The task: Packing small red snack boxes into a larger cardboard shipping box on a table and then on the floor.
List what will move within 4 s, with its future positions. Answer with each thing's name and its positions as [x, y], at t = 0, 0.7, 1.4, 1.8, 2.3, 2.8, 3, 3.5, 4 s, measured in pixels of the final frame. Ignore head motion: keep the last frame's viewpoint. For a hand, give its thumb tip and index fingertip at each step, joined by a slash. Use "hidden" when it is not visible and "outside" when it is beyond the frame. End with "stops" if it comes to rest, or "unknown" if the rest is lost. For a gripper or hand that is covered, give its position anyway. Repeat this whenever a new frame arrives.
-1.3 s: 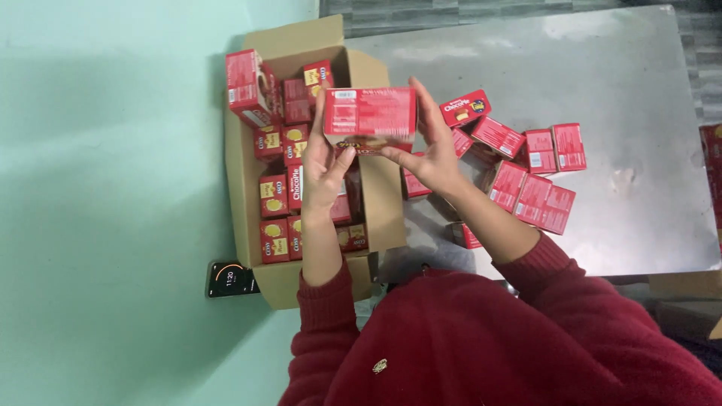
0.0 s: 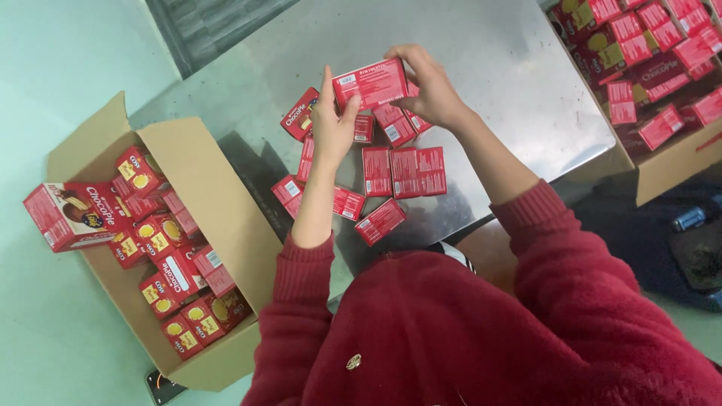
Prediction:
red ChocoPie snack box: [370, 86] [356, 95] stops
red ChocoPie snack box: [71, 214] [71, 214] [71, 214] [71, 214] [37, 221] [22, 247] [48, 245] [261, 179] [466, 134]
left hand: [358, 96]/[328, 67] [352, 126]/[338, 96] [331, 153]/[312, 116] [128, 226]/[71, 241] [83, 216]/[55, 216] [48, 261]/[58, 249] [96, 249]/[72, 242] [288, 203]/[241, 161] [427, 189]/[429, 153]
right hand: [381, 101]/[386, 61] [369, 112]/[364, 73] [326, 124]/[315, 90] [150, 205]/[128, 171] [34, 252]/[50, 216] [80, 248]/[57, 215] [114, 246]/[93, 212] [288, 209]/[293, 142] [466, 148]/[490, 113]

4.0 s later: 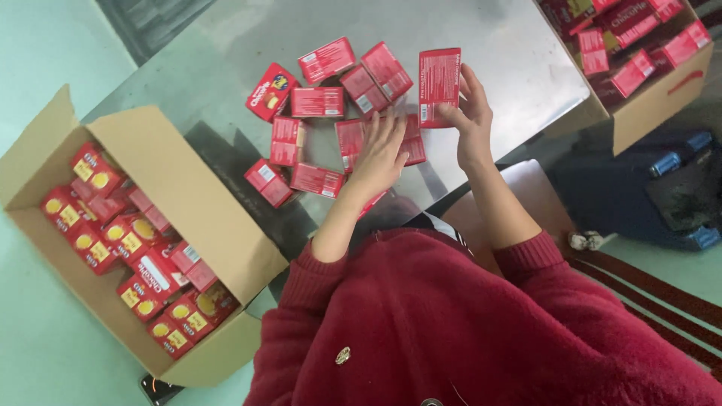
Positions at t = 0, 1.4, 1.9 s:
red ChocoPie snack box: [439, 88] [425, 106] [343, 173]
left hand: [406, 154]/[405, 116] [385, 151]/[371, 111] [172, 250]/[117, 260]
right hand: [441, 103]/[463, 64] [385, 102]/[384, 79] [166, 263]/[133, 244]

